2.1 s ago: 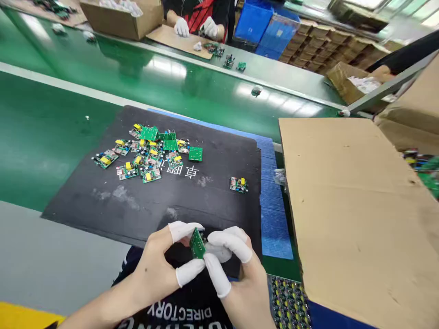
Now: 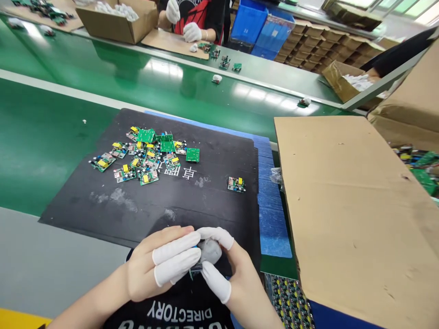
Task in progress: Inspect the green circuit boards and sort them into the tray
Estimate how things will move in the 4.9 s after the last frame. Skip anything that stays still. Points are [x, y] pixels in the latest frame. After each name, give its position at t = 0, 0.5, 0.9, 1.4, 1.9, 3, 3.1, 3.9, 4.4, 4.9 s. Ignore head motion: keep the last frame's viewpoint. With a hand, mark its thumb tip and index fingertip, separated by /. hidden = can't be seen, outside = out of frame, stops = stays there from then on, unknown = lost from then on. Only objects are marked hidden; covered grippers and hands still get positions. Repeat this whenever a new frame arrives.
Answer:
green circuit board with yellow transformer: [194, 267] [196, 262] [190, 248] [186, 242] [182, 229] [188, 249] [189, 254] [190, 254] [195, 248] [192, 244]
lump of gray putty: [210, 251] [206, 246] [209, 246] [220, 236] [217, 235] [220, 258] [212, 262] [197, 256] [207, 251] [199, 250]
left hand: [184, 262]/[201, 255] [172, 256]/[198, 254] [185, 248]/[194, 227] [180, 236]/[192, 225] [174, 228]/[182, 215] [181, 247]/[191, 228] [183, 253]/[193, 231] [189, 262]/[193, 231] [191, 257]/[198, 230] [190, 253]/[195, 225]
right hand: [202, 262]/[197, 233] [198, 261]/[185, 245] [198, 251]/[203, 226] [216, 235]/[217, 221] [222, 234]/[219, 218] [220, 260]/[219, 240] [216, 271]/[216, 250] [203, 263]/[200, 252] [212, 255]/[211, 242] [205, 259]/[202, 245]

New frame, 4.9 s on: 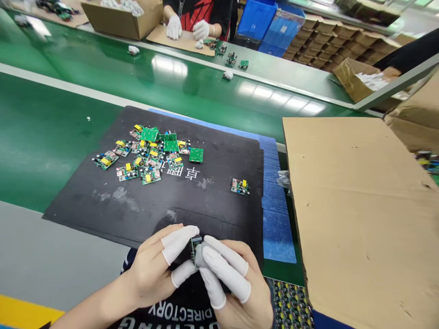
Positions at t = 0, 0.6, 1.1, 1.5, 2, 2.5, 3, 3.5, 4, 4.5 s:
green circuit board with yellow transformer: [195, 249] [198, 250] [194, 248] [187, 245] [189, 238] [193, 253] [184, 245] [186, 239] [193, 254] [195, 256]
lump of gray putty: [202, 255] [216, 254] [201, 249] [221, 229] [220, 224] [220, 224] [220, 224] [219, 223] [209, 254] [207, 262]
left hand: [193, 257]/[198, 229] [196, 259]/[200, 230] [195, 254]/[199, 230] [188, 257]/[191, 225] [187, 246]/[190, 220] [184, 257]/[194, 240] [183, 245]/[184, 225] [179, 242]/[186, 227] [188, 262]/[193, 236] [191, 271]/[195, 235]
right hand: [207, 263]/[205, 250] [219, 256]/[215, 240] [207, 257]/[199, 243] [224, 236]/[219, 222] [226, 239]/[224, 217] [203, 259]/[198, 253] [221, 239]/[222, 217] [217, 226]/[219, 213] [207, 258]/[199, 245] [205, 267]/[199, 253]

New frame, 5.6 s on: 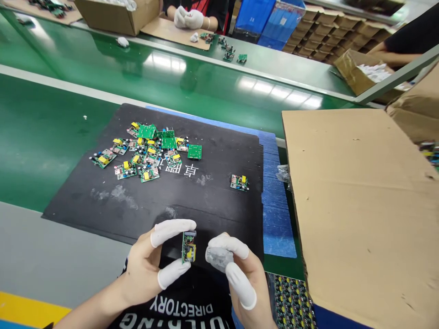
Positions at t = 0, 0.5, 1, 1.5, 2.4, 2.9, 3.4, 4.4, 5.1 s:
green circuit board with yellow transformer: [189, 247] [179, 240] [171, 231] [176, 227] [182, 232] [183, 228] [188, 236] [192, 248] [200, 248]
lump of gray putty: [219, 258] [201, 234] [212, 230] [215, 226] [230, 228] [226, 228] [225, 240] [208, 260] [217, 255]
left hand: [187, 257]/[188, 227] [178, 251]/[175, 217] [172, 238]/[167, 210] [175, 235]/[172, 207] [177, 239]/[178, 212] [179, 235]/[181, 210] [186, 248]/[181, 216] [193, 254]/[197, 225] [200, 264]/[201, 229]
right hand: [225, 260]/[217, 243] [206, 239]/[196, 228] [206, 221]/[206, 218] [209, 222]/[209, 214] [236, 226]/[230, 209] [225, 234]/[226, 220] [225, 243]/[223, 226] [209, 261]/[205, 250] [215, 255]/[208, 245]

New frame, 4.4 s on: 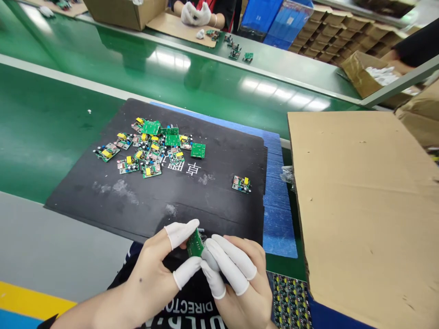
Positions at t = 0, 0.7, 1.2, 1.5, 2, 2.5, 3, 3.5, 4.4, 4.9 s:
green circuit board with yellow transformer: [195, 244] [203, 245] [200, 241] [200, 246] [207, 250] [203, 245] [203, 242] [202, 247] [201, 237] [206, 239]
lump of gray putty: [211, 257] [221, 252] [225, 261] [218, 267] [224, 261] [224, 254] [219, 264] [220, 247] [218, 248] [224, 246]
left hand: [196, 251]/[201, 221] [203, 261]/[204, 226] [198, 256]/[195, 219] [199, 261]/[197, 224] [207, 266]/[206, 229] [204, 256]/[200, 225] [202, 254]/[204, 226] [196, 265]/[201, 220] [196, 245]/[201, 222] [203, 246]/[206, 222]
right hand: [212, 258]/[208, 247] [218, 252]/[212, 242] [228, 267]/[221, 249] [221, 269]/[211, 253] [228, 268]/[215, 250] [234, 261]/[217, 247] [221, 278]/[215, 247] [215, 257]/[217, 232] [209, 256]/[217, 237] [213, 253]/[214, 242]

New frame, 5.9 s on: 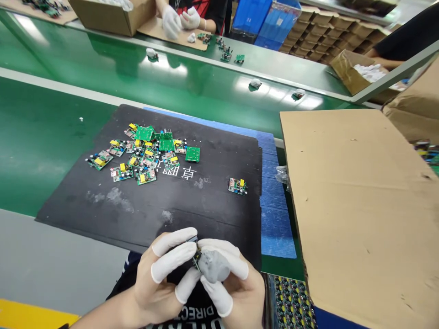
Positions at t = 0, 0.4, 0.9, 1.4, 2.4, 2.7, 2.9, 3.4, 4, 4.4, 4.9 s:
green circuit board with yellow transformer: [196, 255] [192, 260] [194, 263] [197, 269] [200, 272] [201, 261] [201, 259] [199, 255] [199, 262] [197, 257] [200, 254]
lump of gray putty: [214, 265] [222, 268] [215, 273] [218, 276] [222, 287] [223, 270] [224, 270] [224, 268] [219, 275] [217, 269] [220, 272]
left hand: [189, 266]/[191, 251] [186, 268]/[180, 252] [189, 275]/[191, 257] [190, 287]/[191, 255] [192, 287]/[205, 260] [192, 275]/[203, 251] [191, 273]/[204, 249] [189, 270]/[197, 246] [190, 273]/[202, 252] [187, 270]/[201, 246] [184, 268]/[199, 244]
right hand: [203, 277]/[206, 260] [218, 284]/[209, 258] [208, 289]/[206, 263] [214, 295]/[207, 265] [211, 300]/[217, 268] [213, 283]/[213, 256] [214, 281]/[215, 255] [216, 280]/[217, 255] [205, 280]/[208, 258] [209, 283]/[206, 253] [221, 290]/[208, 265]

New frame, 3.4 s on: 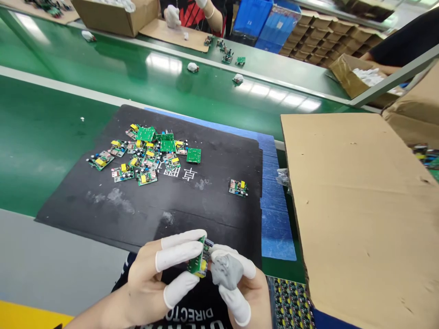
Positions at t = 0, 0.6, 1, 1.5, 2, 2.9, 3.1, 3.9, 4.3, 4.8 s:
green circuit board with yellow transformer: [201, 258] [201, 264] [199, 260] [202, 256] [198, 257] [202, 265] [199, 262] [197, 255] [189, 241] [179, 227]
lump of gray putty: [226, 271] [221, 278] [219, 272] [222, 275] [209, 285] [213, 289] [214, 296] [215, 287] [223, 269] [220, 215]
left hand: [191, 273]/[199, 248] [192, 276]/[205, 255] [189, 272]/[204, 249] [186, 271]/[201, 247] [181, 266]/[197, 246] [187, 275]/[206, 248] [184, 268]/[203, 245] [185, 251]/[195, 236] [179, 238]/[187, 229] [172, 222]/[176, 208]
right hand: [218, 283]/[219, 257] [206, 283]/[210, 260] [212, 286]/[208, 255] [223, 293]/[209, 268] [210, 303]/[207, 262] [219, 305]/[216, 263] [214, 315]/[205, 268] [218, 301]/[200, 280] [221, 271]/[211, 265] [219, 231]/[219, 207]

